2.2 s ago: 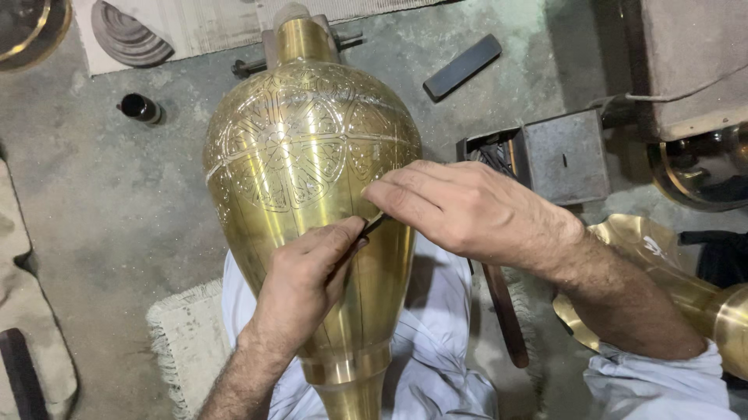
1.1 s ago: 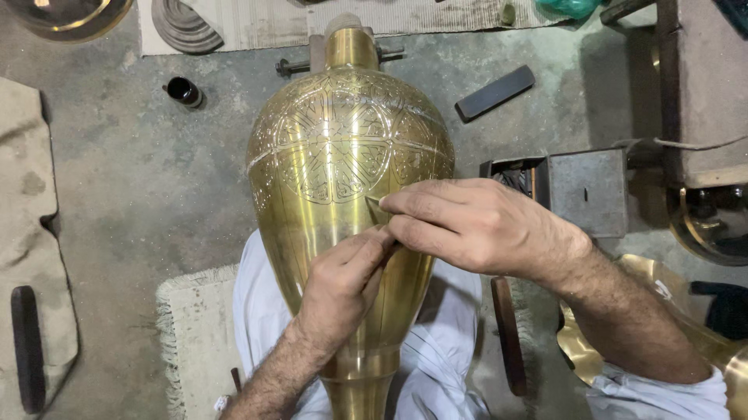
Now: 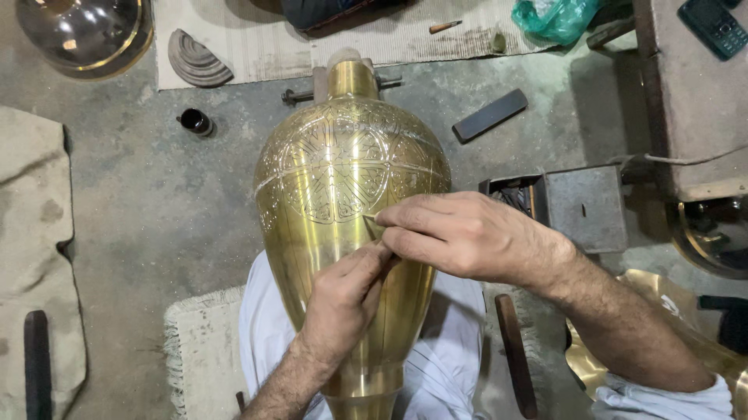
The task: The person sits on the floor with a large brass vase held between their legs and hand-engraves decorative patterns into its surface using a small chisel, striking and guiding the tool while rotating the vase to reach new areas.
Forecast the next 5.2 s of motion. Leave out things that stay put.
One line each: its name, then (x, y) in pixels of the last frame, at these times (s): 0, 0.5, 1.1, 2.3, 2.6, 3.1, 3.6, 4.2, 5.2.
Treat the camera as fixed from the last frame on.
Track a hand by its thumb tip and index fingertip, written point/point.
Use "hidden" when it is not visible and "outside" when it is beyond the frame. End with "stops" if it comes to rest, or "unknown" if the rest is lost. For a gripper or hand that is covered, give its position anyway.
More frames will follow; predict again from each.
large engraved brass vase: (354, 231) (354, 229) (368, 227) (354, 227) (359, 227) (369, 229) (356, 239) (342, 244) (319, 239)
dark metal divider compass: (380, 228) (398, 242) (408, 244) (387, 230) (412, 245) (413, 247) (355, 260) (389, 270) (361, 233)
left hand: (381, 272)/(390, 248) (386, 266)/(392, 244) (385, 269)/(389, 242) (389, 267)/(395, 245) (389, 269)/(396, 246) (391, 269)/(396, 245) (368, 285)/(374, 264) (372, 287)/(394, 263) (295, 189)/(310, 168)
right hand: (408, 247)/(395, 232) (420, 244)/(398, 217) (440, 242)/(418, 208) (412, 246)/(399, 227) (445, 238)/(422, 210) (446, 244)/(425, 215) (318, 290)/(314, 201) (448, 325)/(440, 315) (362, 243)/(383, 223)

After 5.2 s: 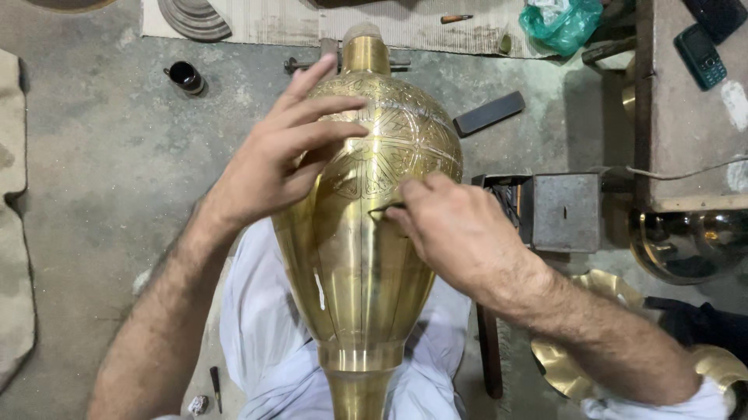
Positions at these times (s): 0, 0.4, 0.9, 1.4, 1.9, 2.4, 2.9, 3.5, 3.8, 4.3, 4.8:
large engraved brass vase: (362, 210) (367, 221) (362, 207) (371, 214) (376, 225) (373, 239) (373, 229) (363, 219) (357, 218) (351, 214) (351, 203)
dark metal divider compass: (395, 209) (434, 226) (406, 203) (465, 226) (429, 270) (425, 255) (423, 272) (366, 219) (400, 209) (491, 212) (474, 94)
left hand: (335, 157)/(359, 137) (399, 272)/(399, 245) (424, 247)/(411, 224) (420, 268)/(423, 234) (395, 273)/(415, 244) (398, 266)/(414, 252) (392, 269)/(417, 248) (370, 221)/(410, 204) (253, 113)/(263, 91) (218, 121)/(251, 114) (254, 74)/(302, 93)
right hand: (397, 219)/(417, 202) (438, 211)/(444, 197) (425, 221)/(408, 202) (453, 239)/(459, 219) (422, 295)/(440, 249) (415, 279)/(423, 241) (451, 321)/(445, 297) (388, 255)/(374, 232) (385, 216)/(424, 195) (501, 186)/(495, 194) (479, 60)/(467, 73)

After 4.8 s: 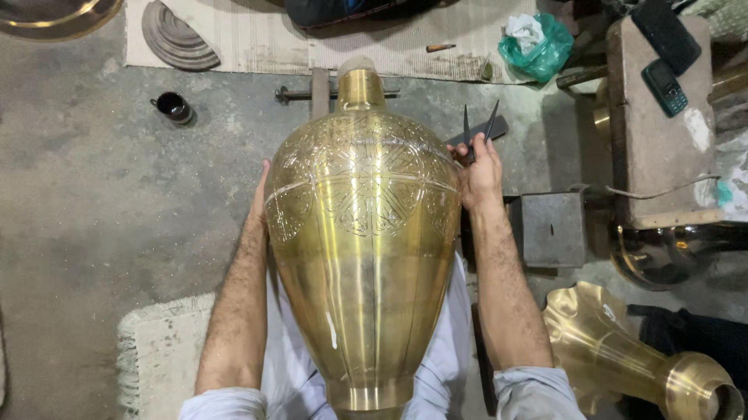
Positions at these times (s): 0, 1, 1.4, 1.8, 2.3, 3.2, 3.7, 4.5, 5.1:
large engraved brass vase: (363, 243) (368, 237) (373, 238) (368, 227) (366, 226) (383, 236) (391, 233) stops
dark metal divider compass: (477, 135) (459, 151) (474, 149) (476, 114) (472, 103) (513, 223) (436, 225) (419, 241) (413, 255)
left hand: (265, 121)/(307, 133) (299, 92)/(332, 129) (308, 101)/(341, 121) (328, 92)/(356, 101) (327, 142)/(342, 142) (280, 205)/(277, 185) (416, 256)/(424, 226) (395, 263)/(400, 238) (392, 275)/(398, 253)
right hand: (482, 104)/(470, 115) (461, 135)/(440, 126) (481, 125)/(468, 125) (478, 94)/(468, 104) (472, 90)/(462, 100) (537, 251)/(534, 220) (450, 236)/(448, 200) (450, 252)/(435, 217) (448, 263)/(428, 236)

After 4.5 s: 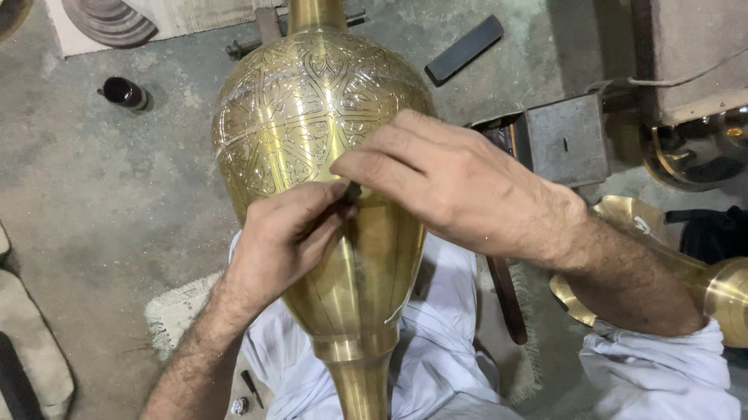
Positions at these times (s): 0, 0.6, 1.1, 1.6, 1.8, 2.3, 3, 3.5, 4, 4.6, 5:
large engraved brass vase: (331, 181) (331, 183) (327, 188) (304, 189) (305, 188) (304, 187) (317, 180) (319, 182) (318, 187) (315, 182) (297, 186)
dark metal divider compass: (353, 190) (348, 207) (332, 201) (322, 185) (321, 185) (320, 185) (357, 204) (357, 202) (360, 201) (329, 187) (315, 184)
left hand: (342, 219)/(341, 189) (343, 232)/(343, 207) (339, 244)/(344, 221) (350, 230)/(339, 199) (350, 234)/(339, 204) (351, 231)/(341, 202) (344, 229)/(345, 202) (345, 228)/(346, 203) (346, 228)/(348, 203) (332, 248)/(345, 208) (348, 236)/(338, 208)
right hand: (383, 198)/(346, 159) (381, 212)/(341, 185) (348, 232)/(329, 214) (351, 216)/(325, 190) (352, 217)/(325, 192) (342, 213)/(321, 194) (385, 194)/(348, 164) (382, 197)/(347, 166) (385, 196)/(351, 165) (353, 222)/(325, 202) (345, 214)/(316, 191)

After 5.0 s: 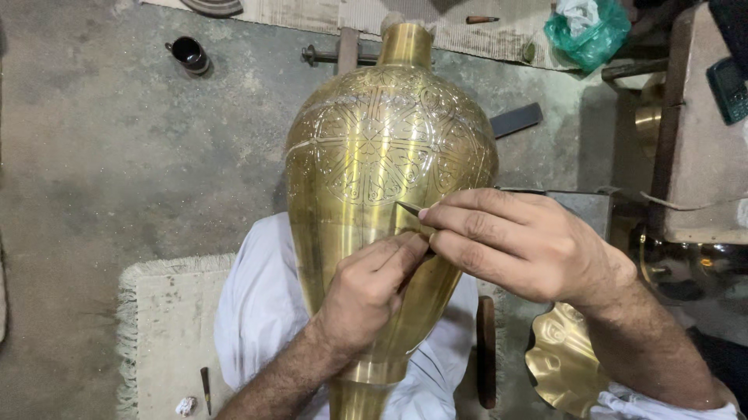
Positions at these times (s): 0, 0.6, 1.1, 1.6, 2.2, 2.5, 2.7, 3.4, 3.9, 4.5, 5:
large engraved brass vase: (387, 210) (388, 211) (396, 215) (383, 217) (367, 213) (367, 213) (365, 212) (382, 230) (382, 234) (374, 220) (367, 221)
dark metal divider compass: (417, 216) (431, 217) (447, 249) (404, 268) (381, 246) (379, 243) (378, 240) (422, 268) (414, 262) (376, 247) (409, 212)
left hand: (420, 270)/(425, 243) (414, 264)/(427, 239) (410, 266)/(426, 239) (414, 262)/(411, 257) (401, 248)/(404, 238) (400, 243)/(404, 232) (399, 242)/(408, 232) (401, 271)/(438, 253) (397, 271)/(426, 258) (372, 266)/(389, 264) (327, 148)/(368, 145)
right hand: (448, 253)/(434, 226) (457, 257)/(442, 230) (497, 254)/(474, 219) (430, 294)/(427, 273) (402, 271)/(386, 254) (392, 271)/(379, 250) (392, 270)/(380, 251) (446, 343)/(437, 293) (467, 313)/(443, 281) (399, 284)/(393, 266) (406, 212)/(437, 204)

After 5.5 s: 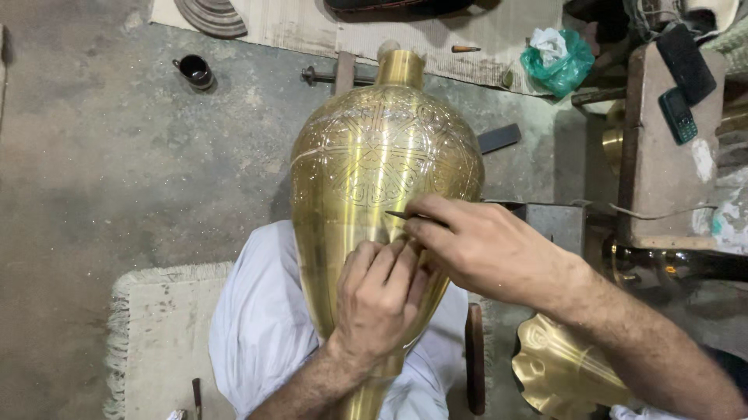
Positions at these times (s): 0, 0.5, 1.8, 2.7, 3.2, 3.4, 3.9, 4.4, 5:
large engraved brass vase: (382, 216) (392, 211) (387, 229) (379, 218) (386, 223) (386, 223) (386, 223) (393, 202) (390, 209)
dark metal divider compass: (415, 218) (446, 209) (428, 262) (379, 241) (420, 212) (457, 242) (525, 174) (485, 125) (498, 133)
left hand: (424, 266)/(413, 244) (423, 261)/(428, 233) (396, 272)/(421, 251) (391, 248)/(415, 249) (266, 174)/(275, 155) (261, 253)/(258, 229) (273, 170)/(279, 156) (331, 50)/(360, 76) (313, 64)/(325, 70)
right hand: (430, 255)/(415, 222) (451, 241)/(446, 210) (459, 303)/(446, 277) (390, 274)/(373, 258) (414, 217)/(438, 206) (457, 222)/(466, 209) (542, 151)/(524, 150) (493, 101)/(479, 81) (514, 109)/(501, 101)

